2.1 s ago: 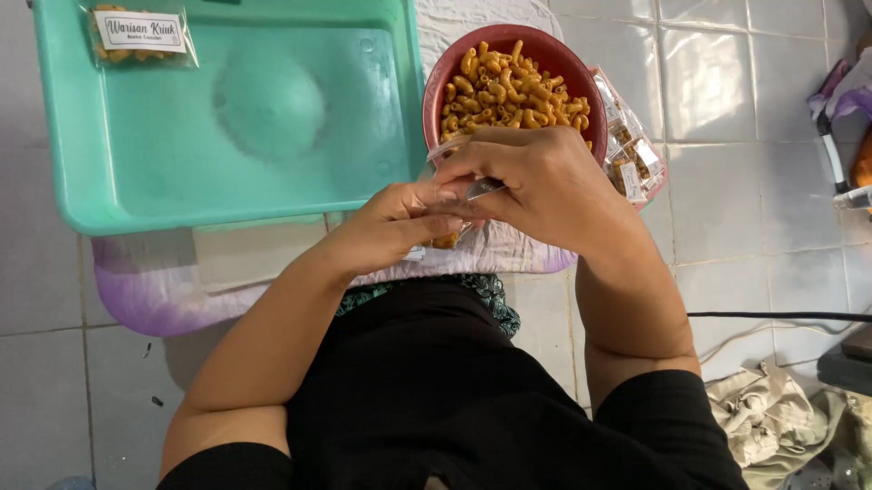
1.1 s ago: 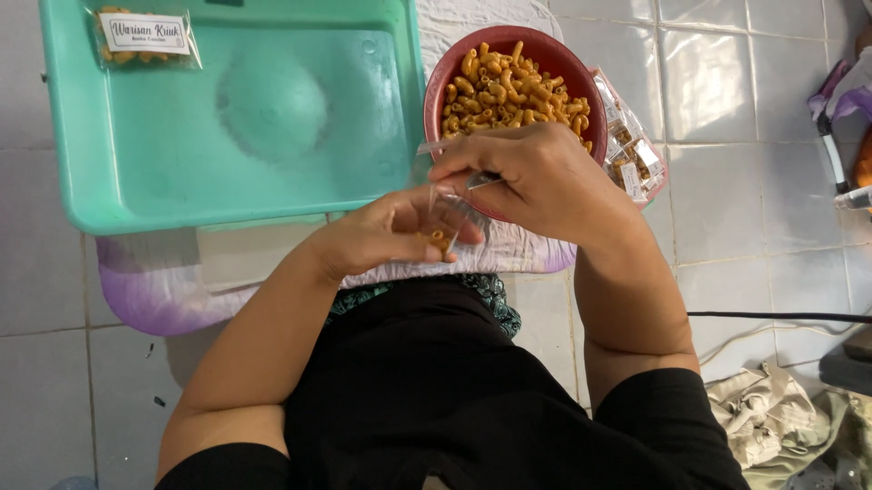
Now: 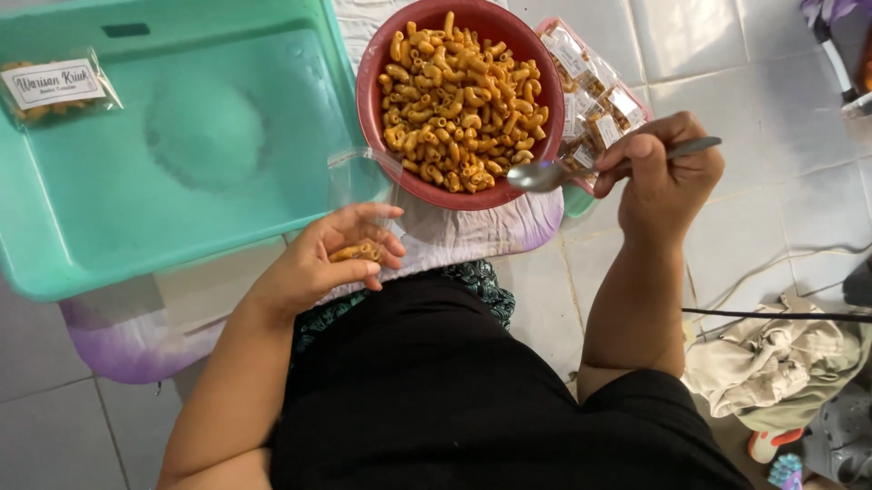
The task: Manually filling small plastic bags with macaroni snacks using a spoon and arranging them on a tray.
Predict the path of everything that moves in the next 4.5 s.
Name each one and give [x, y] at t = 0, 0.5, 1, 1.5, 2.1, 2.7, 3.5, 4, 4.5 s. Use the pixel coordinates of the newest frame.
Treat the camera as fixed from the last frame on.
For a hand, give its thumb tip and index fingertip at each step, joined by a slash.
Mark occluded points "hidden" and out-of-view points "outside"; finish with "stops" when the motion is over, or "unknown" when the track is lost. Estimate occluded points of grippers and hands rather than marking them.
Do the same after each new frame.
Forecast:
metal spoon: [602, 165] [599, 158] [589, 153] [582, 150] [582, 157] [566, 176] [459, 234] [614, 130] [618, 143]
small clear plastic bag of macaroni: [362, 208] [364, 213] [365, 214] [371, 216] [374, 217] [397, 240] [402, 238] [393, 224] [380, 217]
left hand: [373, 272]/[395, 215] [380, 276]/[399, 216] [382, 278]/[403, 219] [383, 279]/[405, 219] [383, 278]/[406, 220] [389, 293]/[421, 244] [390, 289]/[423, 246] [391, 279]/[415, 242] [380, 265]/[409, 232]
right hand: [648, 130]/[643, 145] [666, 146]/[647, 144] [648, 157]/[633, 145] [655, 152]/[643, 144] [653, 159]/[642, 151] [675, 149]/[651, 142] [545, 254]/[507, 244] [748, 137]/[728, 100] [693, 133]/[683, 116]

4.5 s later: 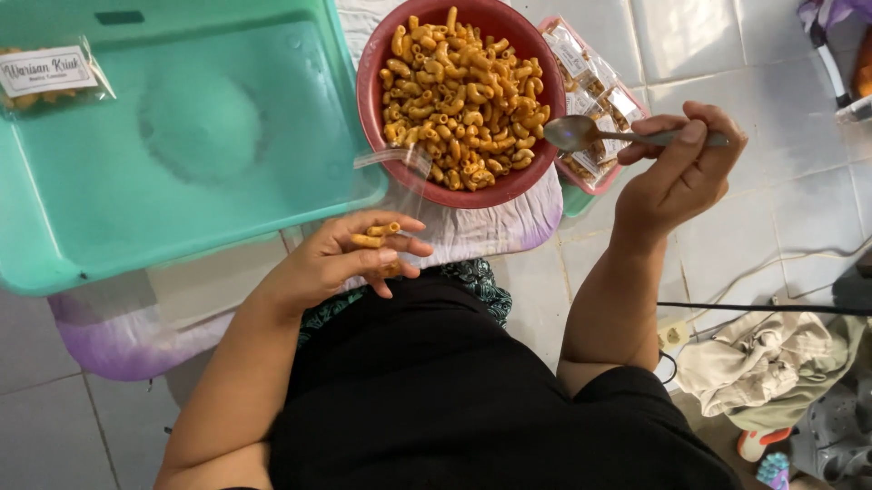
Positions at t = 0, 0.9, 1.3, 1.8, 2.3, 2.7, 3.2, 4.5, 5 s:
metal spoon: [627, 137] [609, 130] [604, 133] [634, 141] [529, 191] [518, 195] [628, 105] [620, 159] [586, 166]
small clear plastic bag of macaroni: [386, 208] [383, 208] [379, 203] [407, 206] [406, 213] [402, 210] [394, 193] [344, 198] [345, 201]
left hand: [385, 257]/[415, 224] [392, 264]/[417, 220] [391, 258]/[415, 217] [407, 265]/[423, 217] [406, 275]/[426, 222] [403, 272]/[423, 220] [389, 219]/[428, 197] [365, 250]/[392, 207] [367, 255]/[386, 214]
right hand: [704, 127]/[694, 110] [685, 115]/[667, 97] [681, 128]/[665, 113] [764, 128]/[744, 106] [625, 211]/[534, 182] [681, 232]/[624, 187] [852, 105]/[816, 18] [702, 150]/[691, 131] [669, 156]/[647, 136]

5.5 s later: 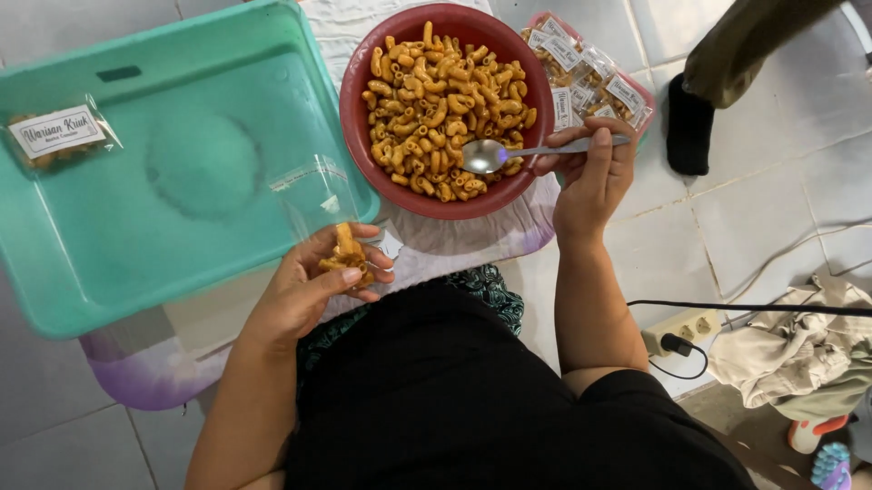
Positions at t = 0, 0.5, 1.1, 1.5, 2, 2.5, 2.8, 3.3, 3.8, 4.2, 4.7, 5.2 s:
metal spoon: [540, 151] [572, 158] [565, 172] [543, 161] [544, 163] [546, 170] [527, 165] [548, 167] [507, 193] [375, 268] [545, 165] [562, 166]
small clear plastic bag of macaroni: [330, 222] [330, 221] [330, 221] [333, 222] [335, 222] [337, 224] [341, 226] [359, 230] [381, 253] [386, 242] [355, 241] [327, 232]
left hand: [356, 271]/[371, 230] [356, 271]/[373, 230] [356, 273]/[373, 231] [360, 275]/[374, 233] [361, 274]/[376, 233] [361, 276]/[376, 235] [364, 278]/[378, 235] [378, 284]/[392, 239] [393, 301]/[409, 254] [397, 294]/[406, 264] [377, 295]/[394, 254] [353, 258]/[374, 236]
right hand: [614, 133]/[597, 121] [655, 146]/[639, 130] [645, 155]/[624, 141] [617, 153]/[599, 141] [625, 151]/[610, 143] [624, 156]/[609, 148] [601, 156]/[586, 150] [639, 155]/[623, 149] [615, 153]/[579, 147] [422, 268]/[384, 258] [699, 159]/[672, 125] [643, 155]/[623, 144]

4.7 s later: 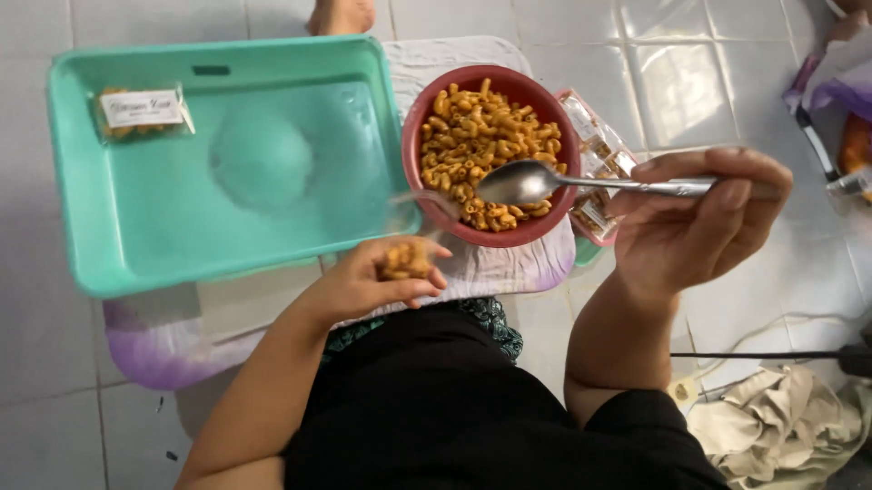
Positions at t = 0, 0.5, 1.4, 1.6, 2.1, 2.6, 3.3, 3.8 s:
metal spoon: [613, 185] [601, 200] [580, 195] [573, 191] [597, 200] [543, 219] [590, 157] [588, 129]
small clear plastic bag of macaroni: [413, 240] [383, 231] [396, 229] [401, 230] [412, 236] [433, 245] [395, 193] [410, 201]
left hand: [425, 291]/[445, 256] [404, 257]/[422, 241] [415, 271]/[429, 243] [418, 272]/[433, 245] [430, 277]/[439, 245] [442, 290]/[449, 257] [428, 248]/[435, 203] [439, 255]/[447, 208]
right hand: [744, 190]/[725, 162] [670, 199]/[651, 190] [639, 192]/[615, 181] [634, 181]/[616, 170] [687, 195]/[666, 183] [617, 248]/[588, 238] [668, 179]/[648, 180] [650, 161]/[634, 144]

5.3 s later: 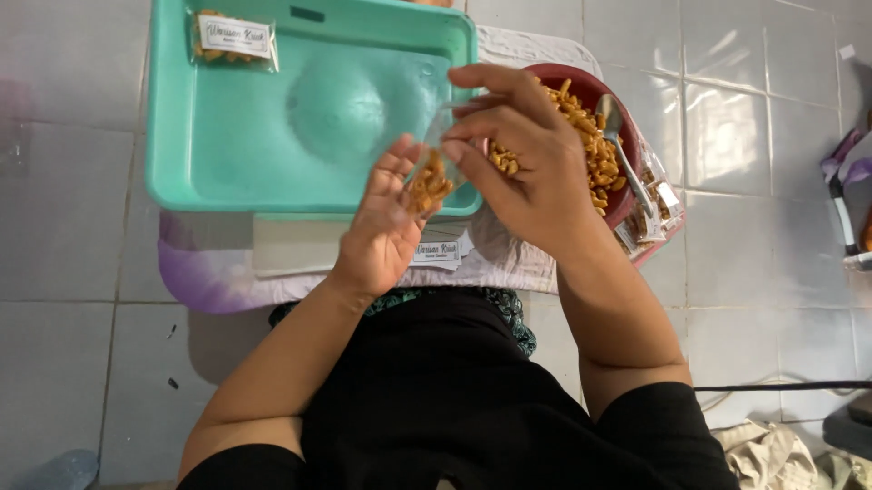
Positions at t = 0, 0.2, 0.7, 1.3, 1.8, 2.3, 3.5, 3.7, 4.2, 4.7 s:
small clear plastic bag of macaroni: [436, 166] [411, 159] [447, 207] [440, 216] [436, 216] [422, 211] [382, 207] [391, 213] [415, 233] [427, 234]
white Warisan Kriuk paper label: [435, 252] [435, 252] hidden hidden hidden hidden [450, 234] [491, 226] [507, 225] [476, 236]
left hand: [404, 214]/[410, 139] [370, 196]/[407, 157] [428, 233]/[419, 193] [435, 244]/[423, 200] [429, 239]/[421, 201] [377, 206]/[401, 192] [328, 201]/[354, 190] [335, 203]/[362, 190] [362, 211]/[390, 203] [377, 209]/[402, 203]
right hand: [445, 150]/[451, 142] [454, 179]/[450, 158] [526, 207]/[497, 202] [476, 219]/[469, 218] [471, 219]/[461, 217] [517, 183]/[485, 185] [467, 235]/[468, 229] [514, 221]/[512, 211] [532, 213]/[542, 203] [500, 225]/[508, 213]

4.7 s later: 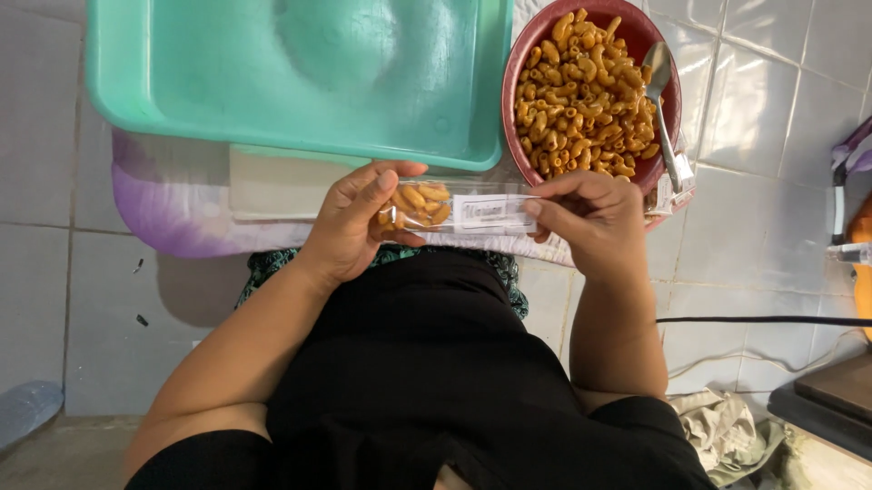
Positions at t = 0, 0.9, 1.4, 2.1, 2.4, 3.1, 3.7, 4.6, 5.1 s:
small clear plastic bag of macaroni: [443, 207] [450, 221] [460, 237] [463, 239] [464, 238] [466, 230] [460, 231] [464, 143] [473, 147]
white Warisan Kriuk paper label: [493, 214] [445, 226] [451, 238] [453, 239] [450, 240] [452, 233] [460, 221] [462, 163] [470, 166]
left hand: [390, 170]/[416, 165] [389, 171]/[429, 174] [408, 181]/[445, 184] [420, 186]/[450, 187] [448, 244]/[460, 187] [452, 240]/[459, 182] [430, 198]/[453, 172] [469, 206]/[462, 152] [466, 223]/[453, 140]
right hand: [525, 208]/[536, 195] [513, 228]/[528, 181] [492, 253]/[493, 204] [497, 256]/[491, 209] [489, 256]/[484, 216] [474, 243]/[472, 207] [507, 238]/[508, 227] [455, 216]/[481, 165] [469, 194]/[485, 165]

